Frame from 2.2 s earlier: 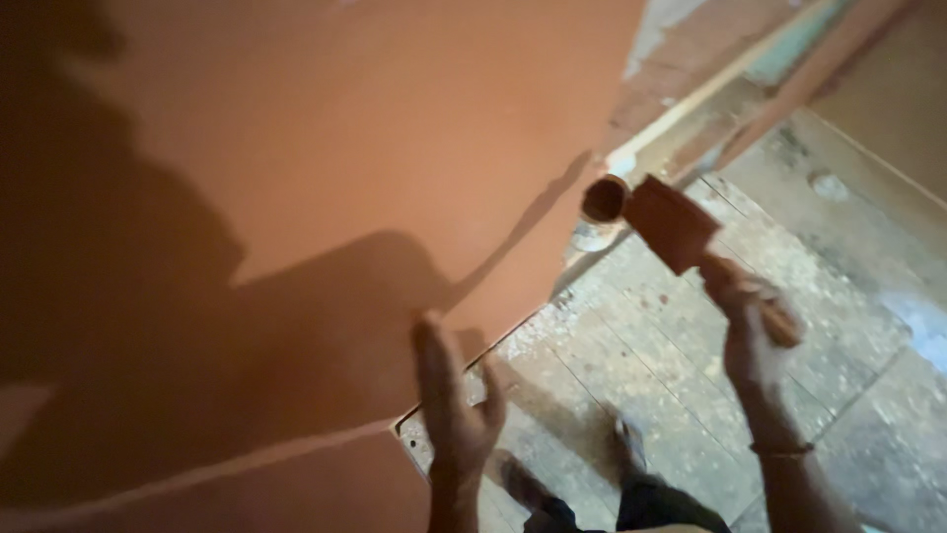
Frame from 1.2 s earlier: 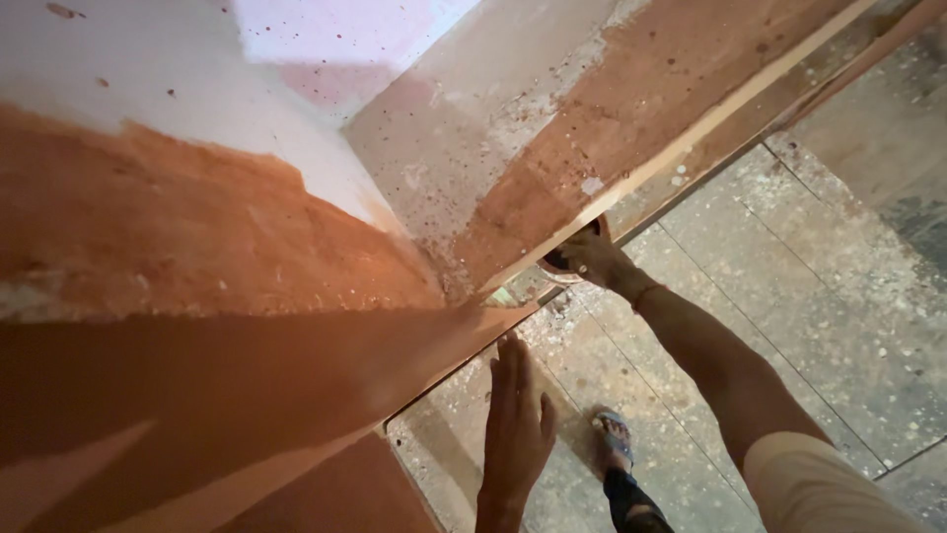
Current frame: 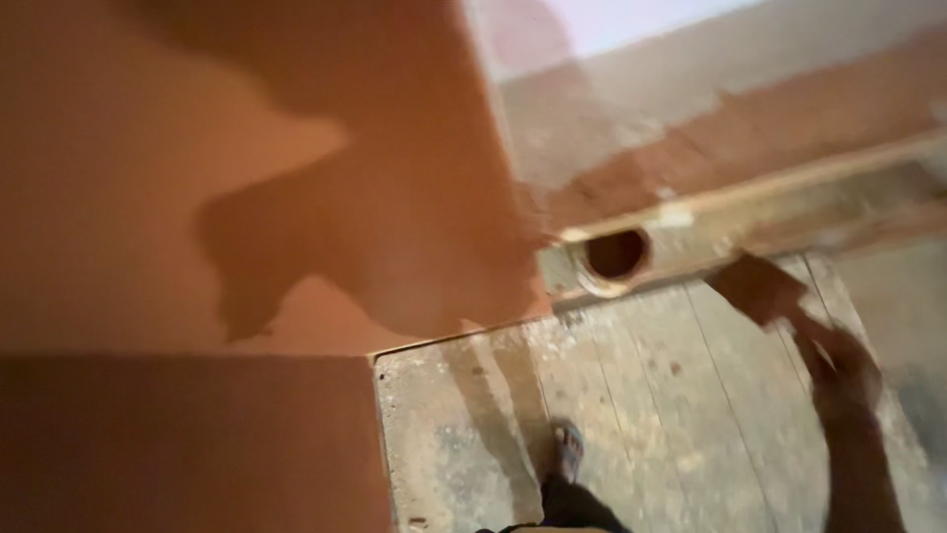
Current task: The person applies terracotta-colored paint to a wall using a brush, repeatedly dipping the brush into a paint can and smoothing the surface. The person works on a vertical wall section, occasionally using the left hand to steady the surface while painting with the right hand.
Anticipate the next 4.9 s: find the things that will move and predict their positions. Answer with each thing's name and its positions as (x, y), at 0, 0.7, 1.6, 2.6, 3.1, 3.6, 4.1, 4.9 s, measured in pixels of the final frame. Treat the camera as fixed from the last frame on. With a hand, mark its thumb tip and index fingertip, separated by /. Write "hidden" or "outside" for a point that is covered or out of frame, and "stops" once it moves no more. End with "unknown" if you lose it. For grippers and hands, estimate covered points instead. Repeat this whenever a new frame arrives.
wide wooden-handled paintbrush: (778, 306) (429, 367) (395, 392) (316, 362) (328, 355) (320, 350) (301, 329) (383, 297)
left hand: (399, 419)/(377, 401) (418, 461)/(433, 438) (425, 455)/(433, 428) (138, 303)/(96, 260) (80, 323)/(29, 268) (77, 313)/(26, 255) (91, 301)/(80, 242) (136, 321)/(110, 263)
right hand: (830, 333)/(817, 326) (481, 447)/(473, 435) (437, 468)/(439, 435) (349, 393)/(347, 366) (369, 392)/(365, 368) (366, 391)/(364, 364) (355, 370)/(351, 342) (410, 349)/(413, 334)

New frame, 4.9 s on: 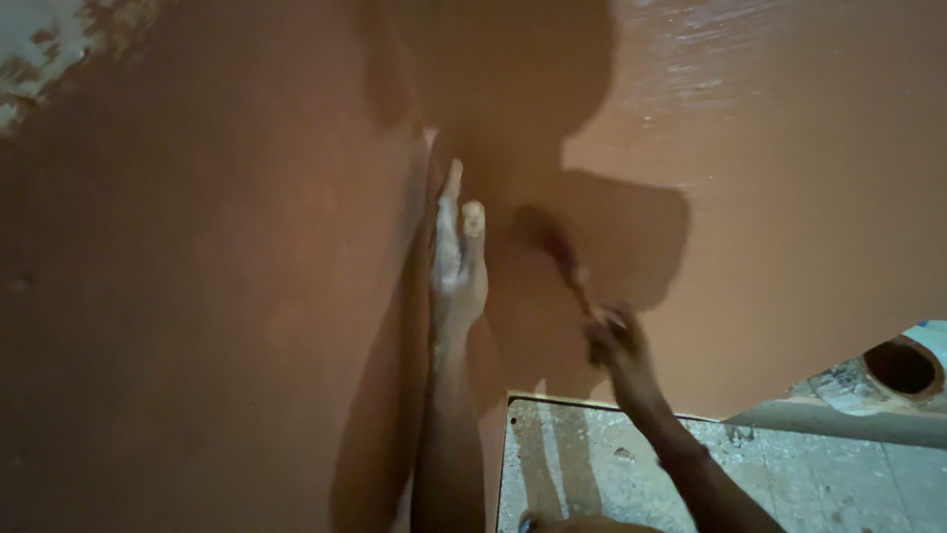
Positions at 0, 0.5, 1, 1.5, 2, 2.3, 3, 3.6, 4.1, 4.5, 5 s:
wide wooden-handled paintbrush: (576, 275) (544, 285) (585, 302) (619, 312) (640, 297) (699, 305) (603, 259) (530, 264) (605, 297) (610, 269) (627, 300)
left hand: (472, 208)/(449, 164) (482, 206)/(457, 163) (497, 202)/(456, 158) (517, 195)/(469, 154) (506, 203)/(467, 153) (505, 206)/(468, 155) (447, 224)/(419, 170) (445, 231)/(408, 175) (450, 220)/(422, 165) (487, 213)/(464, 160) (497, 215)/(476, 161)
right hand: (588, 328)/(588, 318) (565, 333)/(562, 326) (607, 354)/(607, 336) (603, 373)/(602, 363) (650, 351)/(655, 331) (658, 353)/(680, 337) (605, 312)/(613, 291) (552, 313)/(551, 285) (614, 360)/(620, 334) (635, 332)/(632, 312) (616, 345)/(628, 319)

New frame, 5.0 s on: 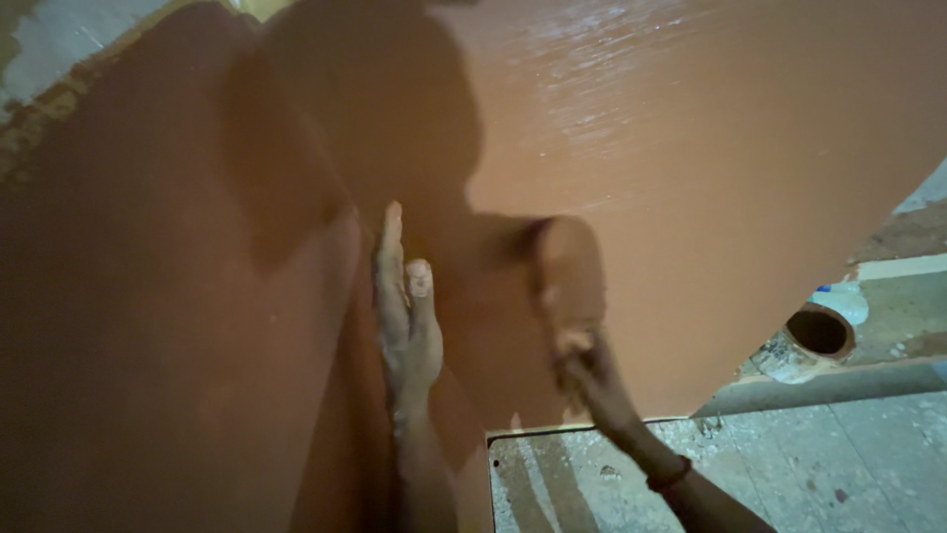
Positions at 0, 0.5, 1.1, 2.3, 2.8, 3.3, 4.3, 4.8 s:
wide wooden-handled paintbrush: (571, 314) (645, 246) (472, 317) (815, 274) (561, 369) (838, 335) (800, 360) (568, 388)
left hand: (416, 265)/(388, 215) (411, 213)/(373, 166) (437, 222)/(399, 165) (562, 247)/(519, 183) (587, 273)/(534, 206) (584, 284)/(532, 223) (587, 295)/(541, 232) (596, 296)/(548, 228)
right hand: (570, 360)/(576, 331) (651, 311)/(641, 304) (529, 366)/(519, 339) (801, 354)/(819, 333) (611, 404)/(598, 374) (799, 382)/(809, 370) (766, 388)/(771, 381) (615, 422)/(606, 398)

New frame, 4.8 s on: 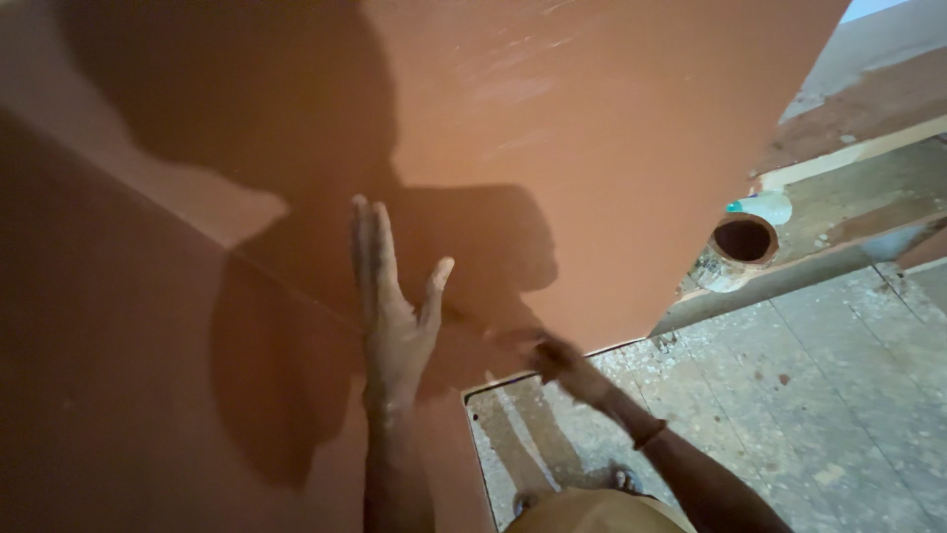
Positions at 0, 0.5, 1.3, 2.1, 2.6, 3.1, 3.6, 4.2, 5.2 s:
wide wooden-handled paintbrush: (491, 335) (640, 262) (672, 256) (558, 258) (616, 212) (632, 190) (551, 238) (859, 114) (829, 72)
left hand: (447, 262)/(373, 203) (449, 270)/(379, 213) (446, 275)/(372, 217) (433, 273)/(356, 215) (427, 267)/(347, 208) (426, 261)/(340, 202) (438, 254)/(350, 193) (438, 239)/(358, 179) (436, 231)/(355, 177)
right hand: (540, 356)/(529, 335) (613, 295)/(632, 283) (666, 302)/(676, 285) (610, 303)/(598, 277) (626, 277)/(634, 257) (661, 252)/(652, 238) (573, 292)/(570, 255) (826, 189)/(852, 158) (847, 163)/(859, 135)

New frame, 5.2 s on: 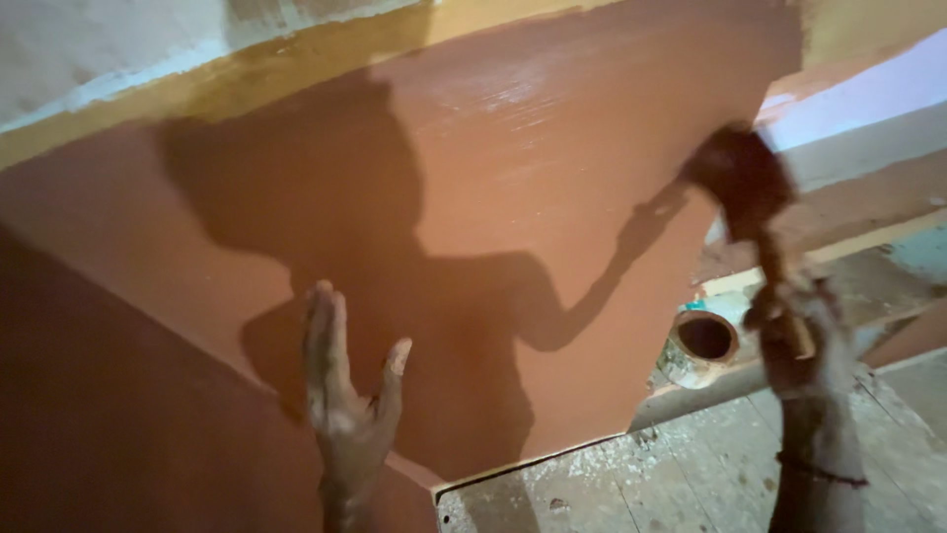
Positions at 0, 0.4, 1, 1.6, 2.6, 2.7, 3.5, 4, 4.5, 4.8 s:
wide wooden-handled paintbrush: (756, 212) (579, 263) (769, 273) (430, 395) (521, 365) (668, 327) (656, 304) (514, 332) (806, 219) (493, 280)
left hand: (405, 341)/(334, 293) (432, 326)/(356, 256) (402, 323)/(328, 257) (378, 326)/(311, 265) (368, 329)/(317, 269) (362, 325)/(310, 271) (394, 305)/(318, 244) (390, 311)/(321, 246) (386, 311)/(315, 247) (386, 331)/(301, 268)
right hand: (781, 289)/(790, 265) (619, 345)/(622, 322) (764, 357)/(764, 341) (475, 446)/(465, 397) (571, 420)/(555, 384) (671, 401)/(661, 353) (691, 380)/(699, 350) (567, 398)/(568, 360) (788, 289)/(798, 284) (555, 346)/(558, 304)

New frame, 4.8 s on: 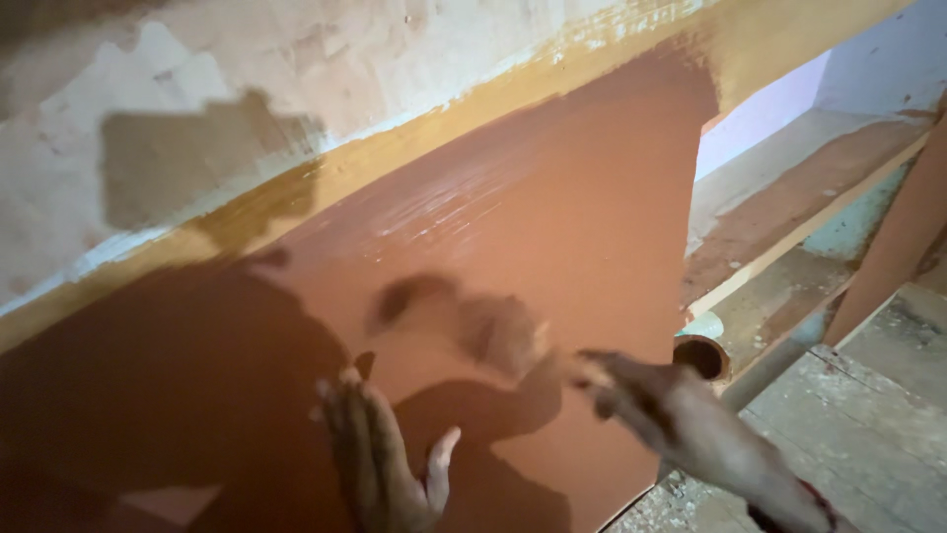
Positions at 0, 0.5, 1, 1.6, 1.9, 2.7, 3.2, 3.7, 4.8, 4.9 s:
wide wooden-handled paintbrush: (528, 348) (583, 209) (745, 161) (416, 373) (670, 220) (552, 350) (620, 312) (700, 277) (731, 292) (650, 327)
left hand: (454, 426)/(367, 383) (454, 410)/(361, 374) (476, 404)/(386, 369) (414, 482)/(311, 449) (397, 434)/(323, 401) (454, 432)/(359, 380) (497, 420)/(397, 352) (519, 413)/(415, 345) (573, 385)/(489, 322) (581, 384)/(498, 323)
right hand: (609, 392)/(594, 353) (652, 254)/(648, 228) (787, 215)/(783, 200) (514, 398)/(499, 365) (718, 290)/(712, 264) (646, 370)/(617, 350) (677, 372)/(670, 357) (740, 343)/(731, 315) (754, 356)/(766, 328) (710, 389)/(712, 360)

